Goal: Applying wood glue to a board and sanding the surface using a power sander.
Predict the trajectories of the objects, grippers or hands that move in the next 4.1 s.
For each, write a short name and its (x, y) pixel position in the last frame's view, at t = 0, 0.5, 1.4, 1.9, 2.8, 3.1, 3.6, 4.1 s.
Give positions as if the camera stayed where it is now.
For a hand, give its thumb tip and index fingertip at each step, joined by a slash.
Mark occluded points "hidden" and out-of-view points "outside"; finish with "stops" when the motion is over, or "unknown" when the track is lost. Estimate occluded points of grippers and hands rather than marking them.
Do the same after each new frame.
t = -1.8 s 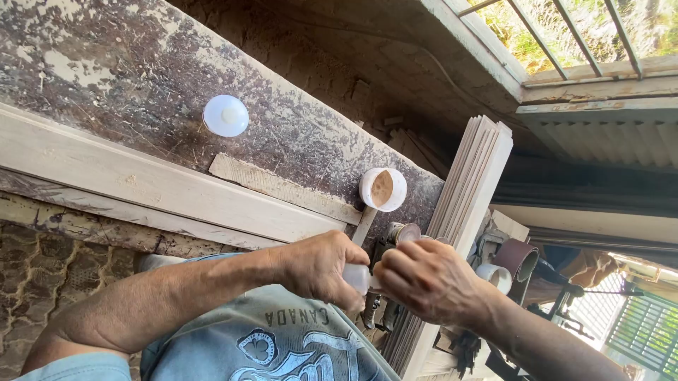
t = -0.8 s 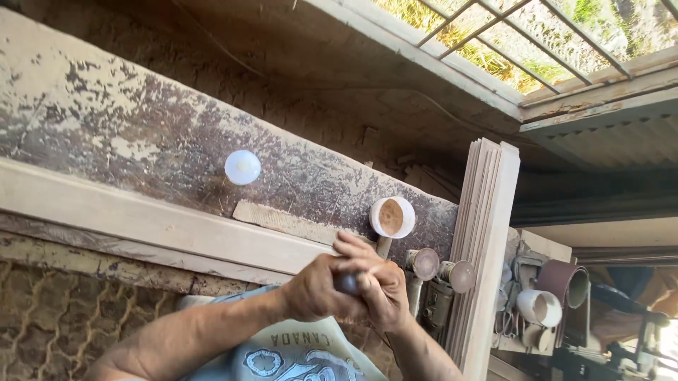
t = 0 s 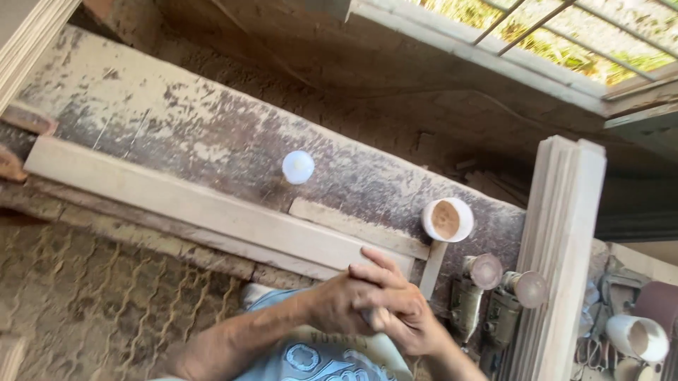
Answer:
small glue bottle with thin nozzle: (370, 314) (312, 269) (237, 216) (108, 273) (303, 379) outside outside outside
large white plastic glue bottle: (298, 167) (298, 167) (298, 167) (308, 154) outside outside outside outside
left hand: (386, 329)/(406, 308) (324, 264)/(319, 262) (248, 215)/(239, 212) (140, 264)/(127, 269) outside outside outside outside
right hand: (370, 324)/(356, 307) (316, 266)/(311, 256) (240, 219)/(251, 203) (292, 159)/(323, 143) outside outside outside outside

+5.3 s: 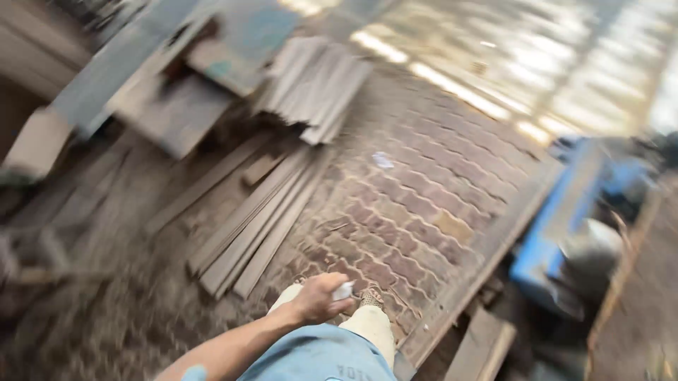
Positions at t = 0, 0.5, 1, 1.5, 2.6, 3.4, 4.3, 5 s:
small glue bottle with thin nozzle: (342, 291) (337, 299) (191, 321) outside outside outside outside outside
left hand: (349, 303)/(341, 290) (343, 313)/(339, 299) (200, 325)/(206, 308) outside outside outside outside outside

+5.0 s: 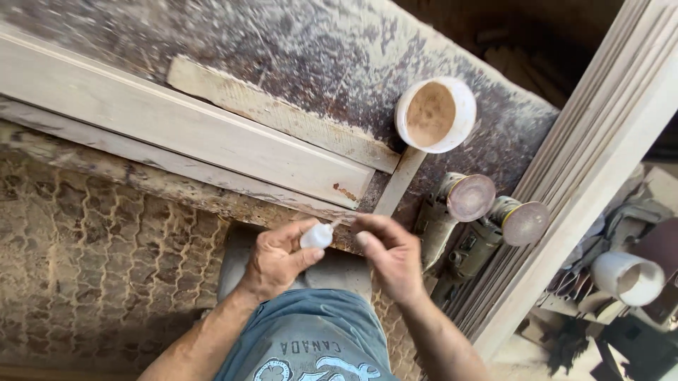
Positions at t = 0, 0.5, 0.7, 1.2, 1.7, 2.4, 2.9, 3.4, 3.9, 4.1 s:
small glue bottle with thin nozzle: (317, 236) (312, 274) (352, 287) outside outside outside outside outside outside outside
large metal scissors: hidden hidden hidden outside (593, 252) (582, 244) (575, 280) outside outside outside
left hand: (319, 251)/(321, 223) (310, 286)/(322, 267) (337, 293)/(343, 283) (501, 368)/(488, 358) (550, 247)/(545, 235) (535, 240)/(529, 228) (528, 261)/(530, 256) outside outside outside
right hand: (366, 235)/(362, 221) (332, 276)/(324, 261) (360, 298)/(361, 271) outside outside outside outside outside outside outside

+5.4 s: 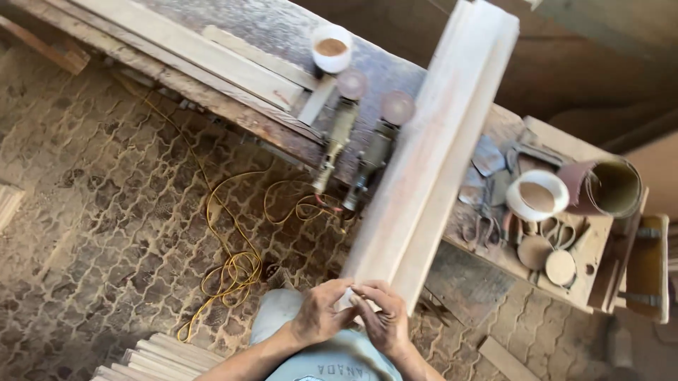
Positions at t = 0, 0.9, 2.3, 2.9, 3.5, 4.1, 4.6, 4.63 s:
small glue bottle with thin nozzle: (345, 301) (158, 183) (225, 122) (274, 134) (279, 136) (278, 133) (326, 80) (329, 82)
left hand: (362, 308)/(353, 286) (178, 193)/(173, 183) (234, 141)/(234, 133) (283, 146)/(275, 153) (288, 147)/(279, 156) (279, 146)/(281, 138) (256, 144)/(257, 136) (253, 147)/(254, 139)
right hand: (354, 299)/(355, 286) (297, 65)/(300, 62) (261, 167)/(283, 138) (284, 178)/(314, 156) (284, 179)/(312, 154) (283, 149)/(297, 146) (328, 91)/(335, 83) (331, 90)/(339, 84)

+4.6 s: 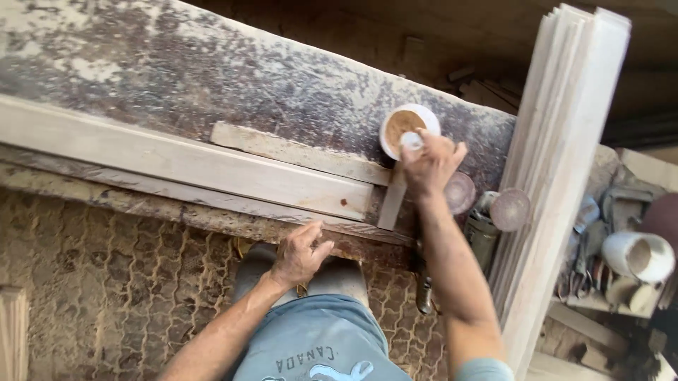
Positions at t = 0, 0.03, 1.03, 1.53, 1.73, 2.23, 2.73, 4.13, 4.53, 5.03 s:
small glue bottle with thin nozzle: (411, 142) (413, 141) (449, 117) stops
power sander with yellow-rimmed disc: (445, 224) (445, 224) (445, 224) (445, 224) (445, 224) (471, 214) (342, 235) (327, 228) (328, 233) (311, 230)
long pale wooden board: (159, 157) (159, 157) (159, 157) (199, 159) (192, 157) (170, 150) stops
left hand: (330, 246)/(322, 226) (326, 248)/(318, 229) (52, 160)/(46, 171) (55, 108)/(62, 118) unknown
right hand: (405, 146)/(417, 136) (407, 142)/(419, 132) (463, 113)/(470, 107) (301, 228)/(314, 223) (288, 237)/(304, 231) (441, 219)/(487, 219) (324, 265)/(326, 240) (318, 246)/(313, 234) (319, 252)/(317, 239) (302, 247)/(302, 234)

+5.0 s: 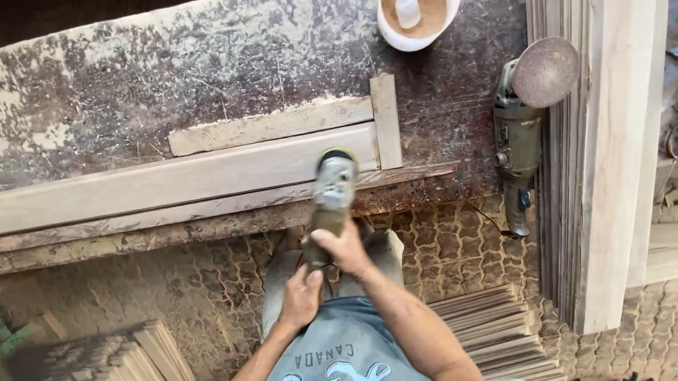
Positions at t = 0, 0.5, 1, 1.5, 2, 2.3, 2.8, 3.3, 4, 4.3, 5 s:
power sander with yellow-rimmed disc: (331, 206) (338, 201) (303, 225) (162, 265) outside outside outside (156, 249) (177, 265) outside (104, 276)
left hand: (316, 273)/(320, 274) (333, 260)/(333, 260) (307, 279)/(314, 285) (187, 312)/(211, 292) (32, 343)/(75, 334) (51, 337)/(92, 331) (58, 343)/(97, 336) (195, 297)/(217, 290) (206, 310)/(231, 300) (80, 349)/(125, 335) (163, 319)/(187, 314)
right hand: (316, 231)/(316, 216) (329, 221)/(325, 215) (296, 245)/(299, 229) (202, 260)/(206, 250) outside/(4, 304) (0, 317)/(37, 297) outside/(19, 307) (186, 260)/(198, 242) (215, 264)/(221, 248) (39, 324)/(59, 299) (127, 297)/(138, 273)

